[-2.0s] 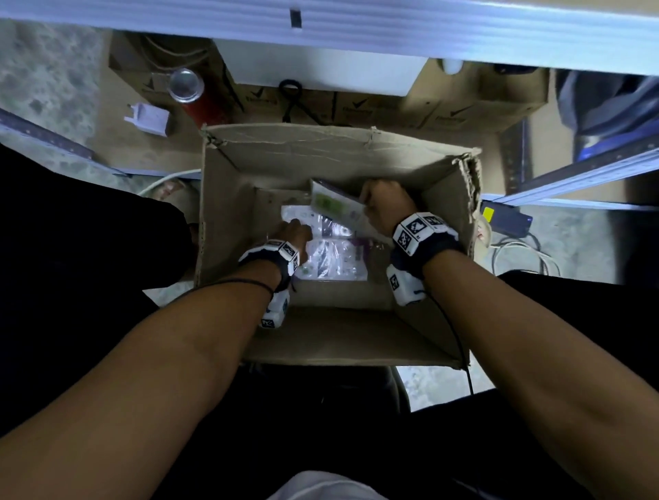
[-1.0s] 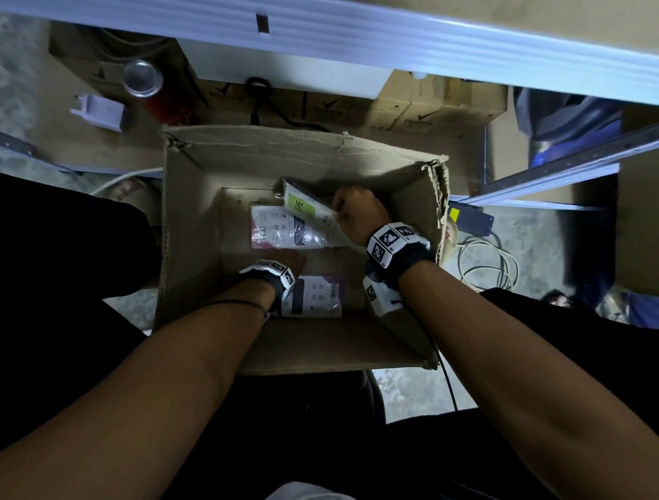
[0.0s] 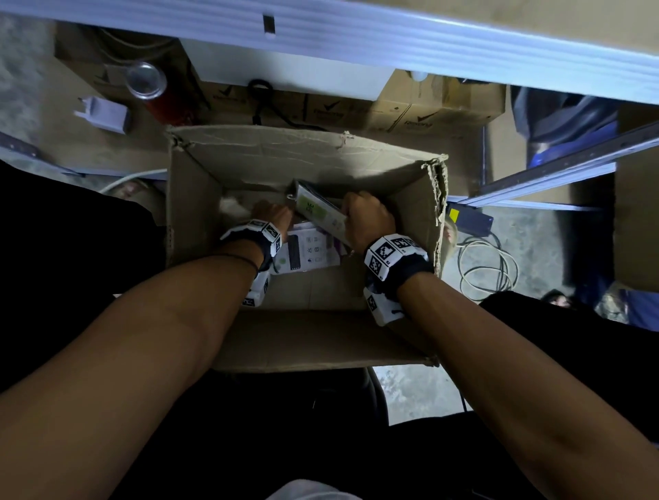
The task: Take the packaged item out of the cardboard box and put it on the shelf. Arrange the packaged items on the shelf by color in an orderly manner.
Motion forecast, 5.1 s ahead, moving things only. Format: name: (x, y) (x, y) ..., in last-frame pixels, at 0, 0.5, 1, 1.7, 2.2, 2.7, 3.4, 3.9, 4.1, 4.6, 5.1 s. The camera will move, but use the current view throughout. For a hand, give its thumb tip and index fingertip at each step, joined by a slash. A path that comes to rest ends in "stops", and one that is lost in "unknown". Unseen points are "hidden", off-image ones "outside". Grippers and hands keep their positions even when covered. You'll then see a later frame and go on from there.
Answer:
green packet with grey sock: (321, 213) (327, 210) (349, 180) outside outside outside outside outside outside outside outside
white and purple packets: (306, 249) (292, 237) (307, 214) outside outside outside outside outside stops
left hand: (282, 229)/(283, 224) (276, 242)/(276, 220) (280, 232)/(286, 203) unknown
right hand: (347, 227)/(346, 214) (361, 211)/(354, 191) (416, 145)/(393, 128) unknown

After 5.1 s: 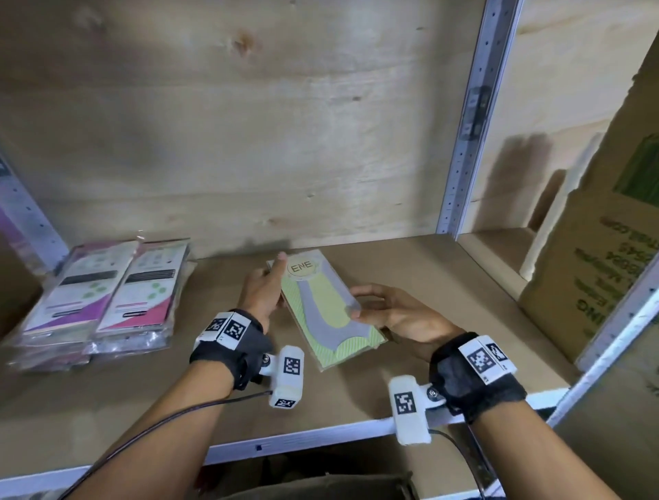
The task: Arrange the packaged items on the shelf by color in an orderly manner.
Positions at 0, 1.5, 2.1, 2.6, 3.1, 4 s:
green packet with grey sock: (324, 307) (332, 306) (360, 297) (413, 276) (422, 270) (424, 271)
left hand: (284, 253)/(295, 273) (314, 304)/(304, 314) (347, 307)/(342, 309) (410, 285)/(405, 286) (418, 279)/(413, 280) (162, 263)/(163, 274)
right hand: (350, 312)/(346, 296) (355, 307)/(362, 296) (383, 297)/(382, 286) (434, 283)/(433, 269) (444, 280)/(444, 266) (277, 302)/(267, 303)

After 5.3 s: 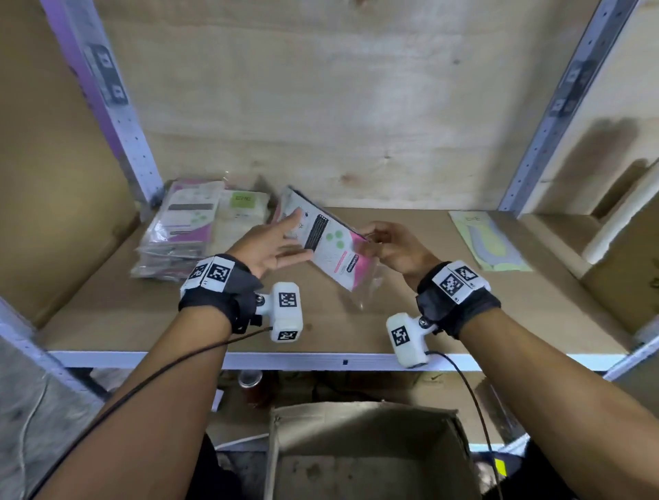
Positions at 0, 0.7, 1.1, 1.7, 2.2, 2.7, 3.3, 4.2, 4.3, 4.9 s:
pink and black packet: (325, 239) (360, 240) (375, 255) (369, 254) (384, 245) (357, 273) (365, 282) (395, 248) (394, 247) (388, 266)
left hand: (307, 211)/(301, 221) (332, 230)/(337, 232) (333, 231)/(332, 243) (331, 242)/(334, 247) (381, 267)/(374, 258) (323, 226)/(316, 239) (317, 232)/(310, 264) (391, 252)/(385, 270) (398, 266)/(392, 265) (387, 280)/(369, 277)
right hand: (357, 250)/(356, 243) (399, 241)/(403, 231) (410, 261)/(404, 250) (418, 248)/(414, 252) (406, 256)/(411, 245) (400, 277)/(384, 262) (413, 277)/(396, 262) (425, 259)/(423, 252) (422, 261)/(421, 251) (419, 278)/(420, 271)

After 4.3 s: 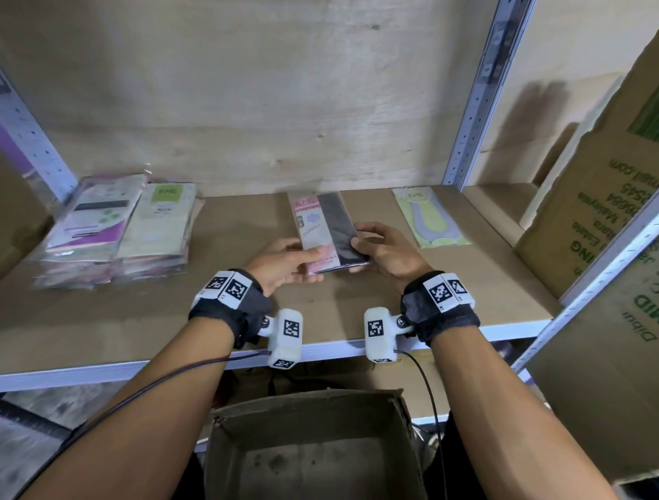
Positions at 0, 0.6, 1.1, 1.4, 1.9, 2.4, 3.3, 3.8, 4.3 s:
pink and black packet: (327, 231) (322, 251) (344, 236) (359, 225) (366, 224) stops
green packet with white sock: (160, 220) (160, 220) (160, 220) (160, 220) (160, 220) (160, 220) (152, 218) (181, 231) (242, 222)
left hand: (326, 251)/(323, 251) (315, 267)/(300, 265) (335, 242)/(328, 245) (355, 235)/(350, 234) (359, 234)/(355, 233) (293, 216)/(293, 219) (105, 233)/(101, 232) (131, 221)/(129, 224) (209, 175)/(212, 205)
right hand: (351, 244)/(354, 234) (350, 261)/(355, 254) (370, 244)/(369, 236) (380, 230)/(381, 224) (387, 232)/(387, 226) (386, 225)/(380, 222) (145, 232)/(174, 234) (202, 242)/(212, 239) (266, 242)/(263, 232)

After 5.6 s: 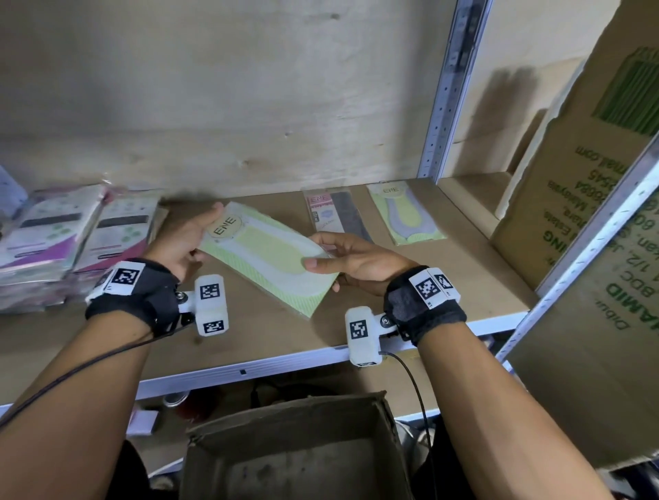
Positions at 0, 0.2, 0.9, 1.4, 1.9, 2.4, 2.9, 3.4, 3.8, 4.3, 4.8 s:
green packet with white sock: (270, 258) (272, 249) (306, 216) (387, 193) (406, 211) stops
pink and black packet: (118, 232) (118, 232) (118, 232) (118, 232) (118, 232) (118, 232) (118, 232) (118, 232) (118, 232) (138, 240) (213, 223)
left hand: (221, 201)/(229, 221) (211, 198)/(220, 213) (286, 245)/(290, 244) (377, 221)/(371, 218) (394, 234)/(387, 227) (399, 231)/(390, 227) (360, 200)/(353, 199) (150, 224)/(151, 226) (44, 249)/(47, 251) (55, 249)/(61, 253) (177, 242)/(180, 219)
right hand: (306, 263)/(298, 254) (311, 258)/(308, 253) (329, 240)/(323, 238) (416, 217)/(421, 214) (435, 225)/(437, 223) (434, 228)/(435, 231) (419, 215)/(414, 210) (269, 249)/(270, 249) (141, 236)/(150, 242) (147, 267)/(165, 263) (230, 195)/(229, 195)

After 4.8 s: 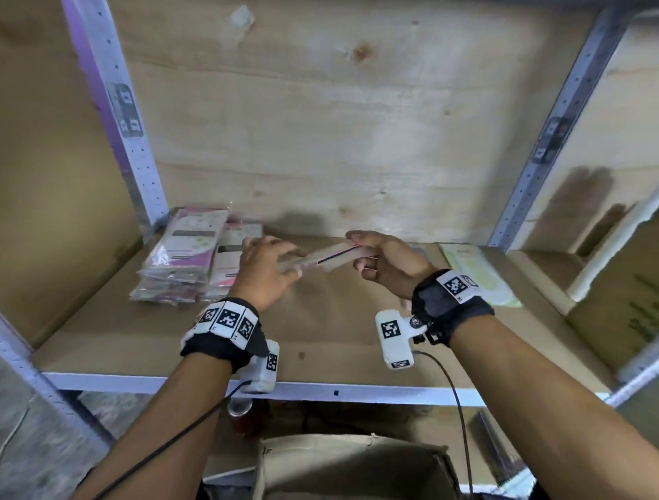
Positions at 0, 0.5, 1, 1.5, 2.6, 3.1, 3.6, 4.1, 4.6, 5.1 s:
pink and black packet: (324, 258) (363, 253) (360, 277) (363, 306) (388, 298) (379, 297) (385, 286) (372, 283) (389, 276) (417, 269)
left hand: (299, 268)/(304, 251) (346, 257)/(343, 255) (344, 259)/(335, 263) (317, 249)/(310, 272) (330, 243)/(322, 275) (323, 239)/(328, 262) (327, 257)/(329, 268) (305, 242)/(323, 256) (382, 296)/(380, 289) (412, 288)/(405, 281)
right hand: (354, 239)/(350, 238) (432, 224)/(396, 252) (382, 283)/(373, 284) (399, 293)/(397, 290) (430, 287)/(432, 281) (424, 289)/(422, 287) (433, 288)/(429, 286) (417, 295)/(417, 290) (405, 298)/(414, 284) (440, 288)/(446, 277)

